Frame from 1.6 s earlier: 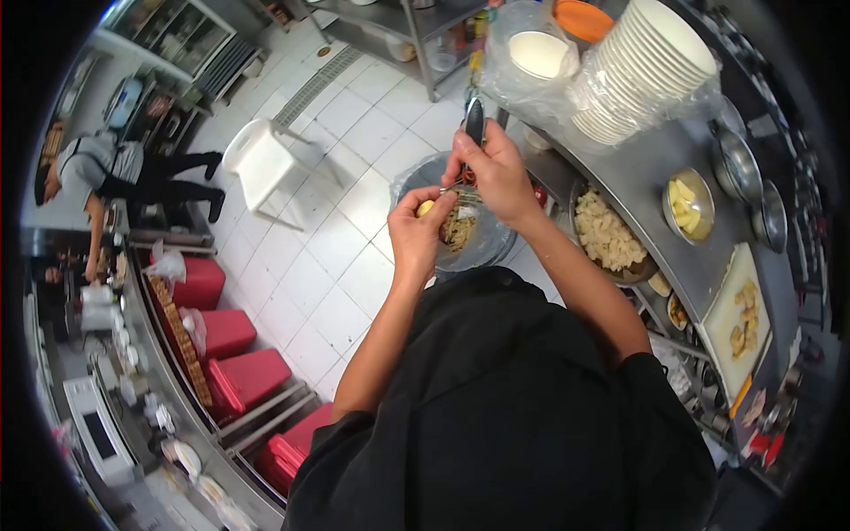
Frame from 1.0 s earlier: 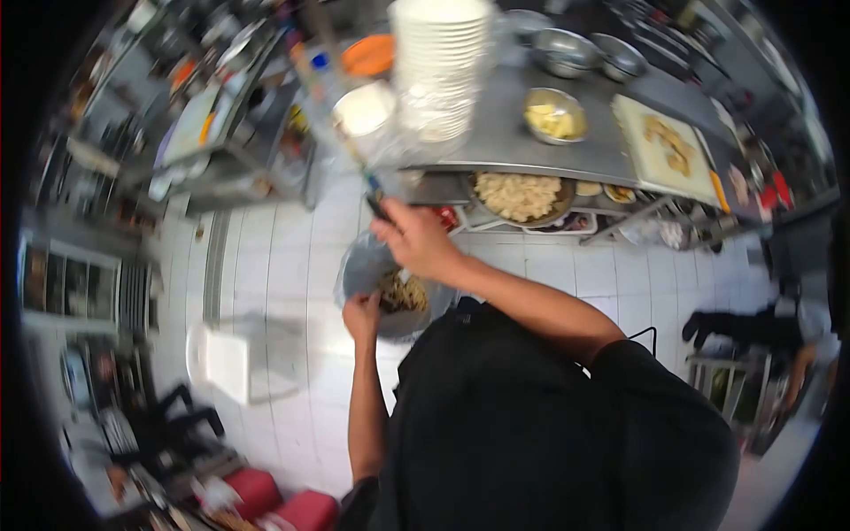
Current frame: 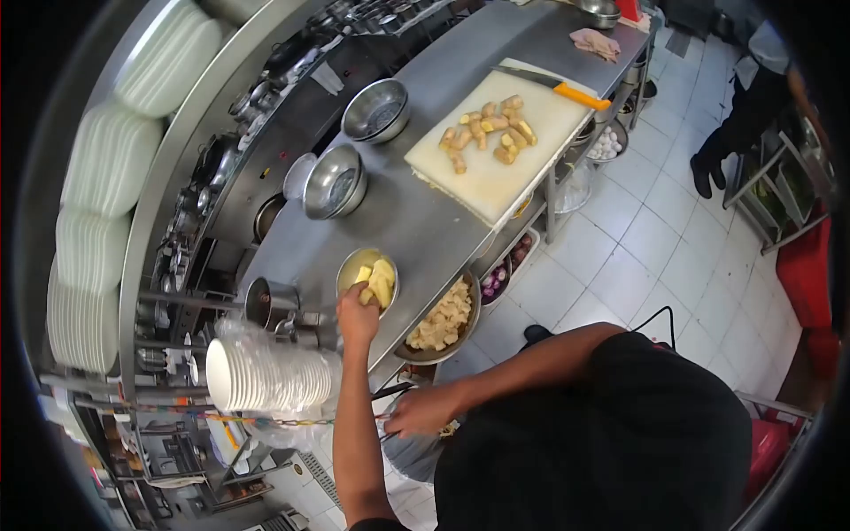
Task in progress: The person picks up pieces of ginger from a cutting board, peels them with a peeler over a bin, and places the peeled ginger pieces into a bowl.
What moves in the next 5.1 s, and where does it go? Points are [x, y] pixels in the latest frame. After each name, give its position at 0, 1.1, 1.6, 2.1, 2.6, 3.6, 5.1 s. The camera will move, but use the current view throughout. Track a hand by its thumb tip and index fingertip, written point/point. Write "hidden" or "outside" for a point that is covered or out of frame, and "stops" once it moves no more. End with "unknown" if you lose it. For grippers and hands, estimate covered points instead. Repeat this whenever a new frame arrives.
black-handled peeler on a colorful chain: [393, 396] hidden hidden [366, 471] [329, 484] [336, 478] [339, 492]
short ginger piece: [505, 155] [498, 156] [401, 275] [383, 503] [354, 502] [368, 492] [371, 498]
left hand: [373, 296]/[364, 280] [507, 156]/[498, 146] [401, 290]/[379, 254] [375, 512]/[371, 500] [347, 512]/[345, 500] [366, 500]/[357, 489] [365, 509]/[361, 499]
right hand: [405, 435]/[402, 424] [375, 388]/[361, 386] [372, 401]/[366, 399] [350, 464]/[347, 460] [306, 475]/[304, 472] [315, 472]/[316, 473] [318, 486]/[322, 489]

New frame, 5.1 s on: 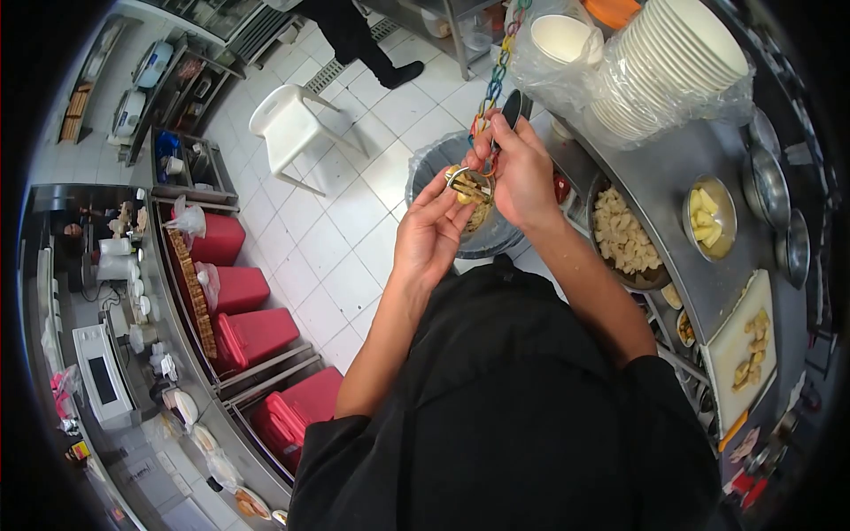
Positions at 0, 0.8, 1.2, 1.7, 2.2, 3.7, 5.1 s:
black-handled peeler on a colorful chain: [489, 149] [497, 121] [511, 148] [499, 164] [503, 169] [477, 129] [490, 149]
short ginger piece: [464, 187] [446, 202] [449, 199] [461, 198] [473, 206] [468, 222] [469, 212]
left hand: [449, 184]/[453, 167] [446, 212]/[435, 178] [452, 209]/[434, 175] [447, 197]/[449, 176] [457, 204]/[464, 184] [452, 219]/[464, 199] [460, 218]/[470, 193]
right hand: [500, 112]/[486, 115] [501, 93]/[488, 97] [529, 110]/[513, 118] [515, 125]/[500, 134] [519, 129]/[508, 140] [477, 105]/[478, 118] [490, 118]/[488, 129]

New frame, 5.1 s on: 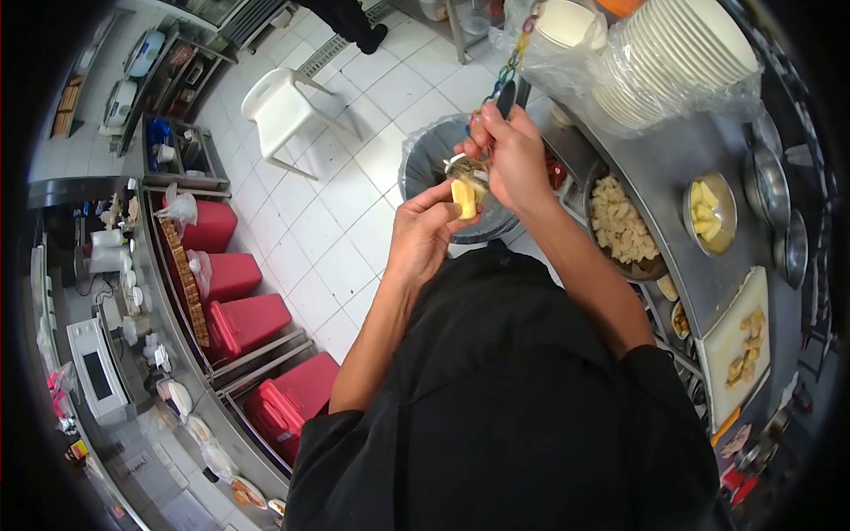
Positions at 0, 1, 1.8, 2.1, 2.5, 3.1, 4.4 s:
black-handled peeler on a colorful chain: [486, 133] [479, 134] [465, 91] [476, 121] [482, 133] [482, 139] [476, 123]
short ginger piece: [464, 198] [457, 186] [424, 177] [432, 172] [448, 171] [457, 178] [452, 184]
left hand: [454, 204]/[465, 178] [451, 193]/[453, 162] [412, 171]/[423, 160] [420, 168]/[431, 155] [432, 166]/[439, 152] [444, 177]/[457, 158] [447, 183]/[445, 161]
right hand: [487, 100]/[485, 111] [475, 103]/[473, 115] [455, 77]/[455, 80] [483, 85]/[470, 95] [492, 92]/[478, 102] [492, 95]/[480, 109] [475, 87]/[465, 96]

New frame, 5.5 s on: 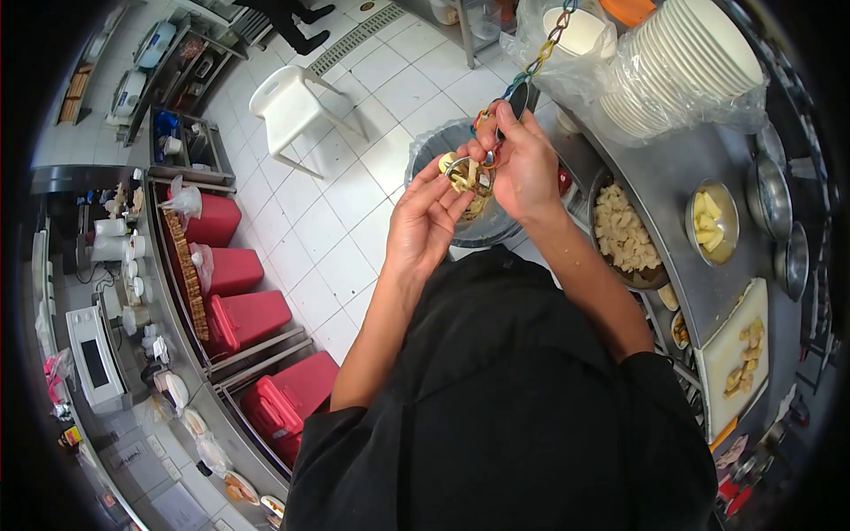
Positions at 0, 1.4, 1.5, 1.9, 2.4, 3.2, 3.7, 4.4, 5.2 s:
black-handled peeler on a colorful chain: [493, 139] [478, 129] [480, 135] [490, 140] [495, 127] [481, 100] [511, 158] [585, 219] hidden
short ginger piece: [456, 173] [431, 175] [441, 173] [457, 173] [482, 197] [445, 185] [466, 170] [730, 245] hidden
left hand: [442, 171]/[449, 153] [421, 176]/[424, 157] [429, 172]/[432, 155] [444, 172]/[452, 155] [472, 195]/[479, 176] [435, 184]/[441, 161] [463, 177]/[468, 139] [721, 255]/[732, 242] [733, 388]/[742, 383]
right hand: [511, 99]/[492, 109] [485, 90]/[475, 103] [488, 96]/[477, 108] [501, 99]/[490, 114] [494, 92]/[493, 105] [473, 76]/[468, 84] [506, 158]/[511, 163] [553, 232]/[565, 223] [624, 232]/[612, 219]

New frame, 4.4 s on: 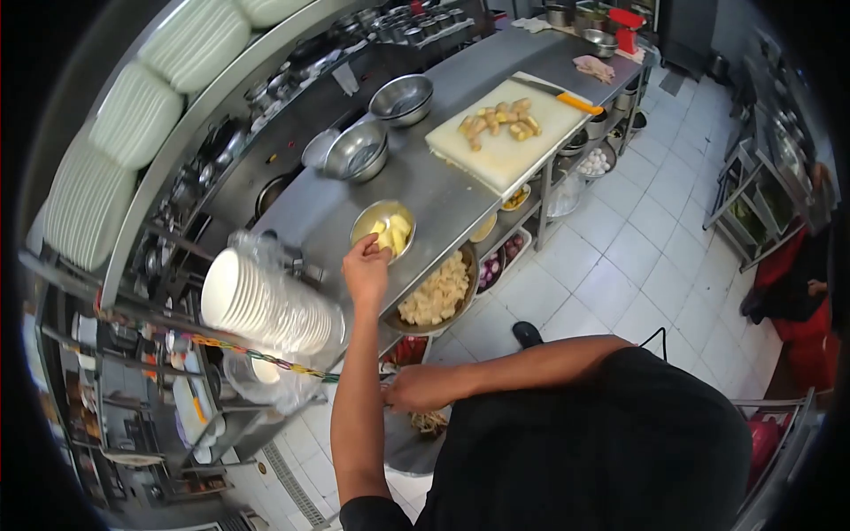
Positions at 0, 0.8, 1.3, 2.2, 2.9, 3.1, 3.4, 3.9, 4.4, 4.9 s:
black-handled peeler on a colorful chain: [385, 381] hidden hidden hidden [332, 427] [324, 425] [318, 426] [327, 436] [327, 436] [320, 446]
long thick ginger piece: [530, 123] [530, 123] [492, 151] [333, 285] [349, 451] [340, 451] [339, 449] [344, 455] [372, 464] [354, 475]
left hand: [387, 244]/[376, 232] [518, 135]/[511, 125] [535, 127]/[544, 117] [314, 289]/[313, 266] [340, 461]/[340, 447] [332, 461]/[332, 447] [332, 460]/[334, 447] [342, 464]/[339, 447] [369, 473]/[366, 458] [354, 480]/[349, 467]
right hand: [396, 407]/[390, 395] [385, 352]/[381, 359] [387, 322]/[379, 326] [365, 329]/[367, 333] [304, 408]/[304, 414] [296, 407]/[299, 414] [291, 411]/[296, 419] [300, 426]/[306, 431] [307, 434]/[315, 436] [294, 436]/[300, 442]

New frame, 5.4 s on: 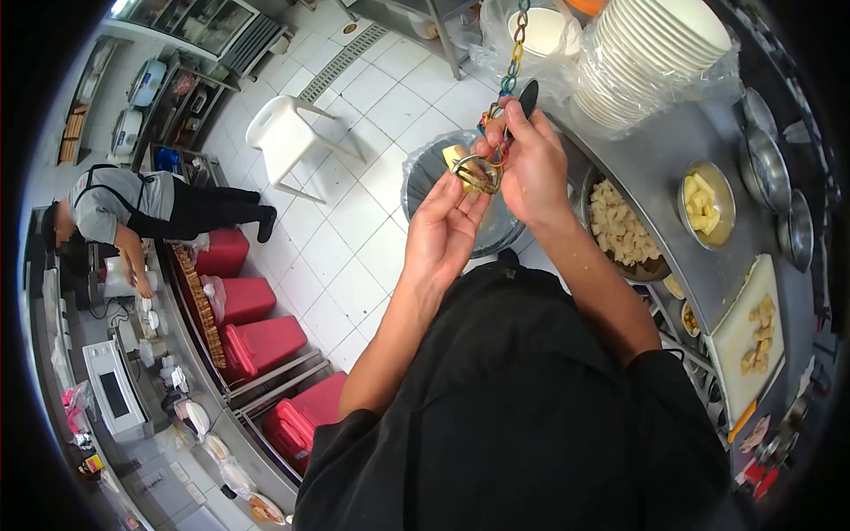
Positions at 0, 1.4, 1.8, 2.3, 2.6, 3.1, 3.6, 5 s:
black-handled peeler on a colorful chain: [502, 141] [466, 106] [488, 140] [487, 149] [470, 112] [482, 115] [462, 125] [496, 147]
long thick ginger piece: [464, 169] [433, 180] [449, 170] [458, 183] [453, 198] [431, 194] [432, 204] [467, 184]
left hand: [452, 172]/[469, 154] [422, 184]/[437, 166] [438, 174]/[447, 153] [452, 193]/[455, 165] [448, 204]/[453, 178] [434, 198]/[426, 178] [431, 207]/[427, 189] [454, 177]/[463, 156]
right hand: [518, 98]/[504, 108] [460, 78]/[457, 85] [499, 98]/[485, 104] [490, 110]/[483, 122] [463, 92]/[464, 99] [489, 79]/[484, 90] [450, 111]/[449, 116] [513, 104]/[497, 113]

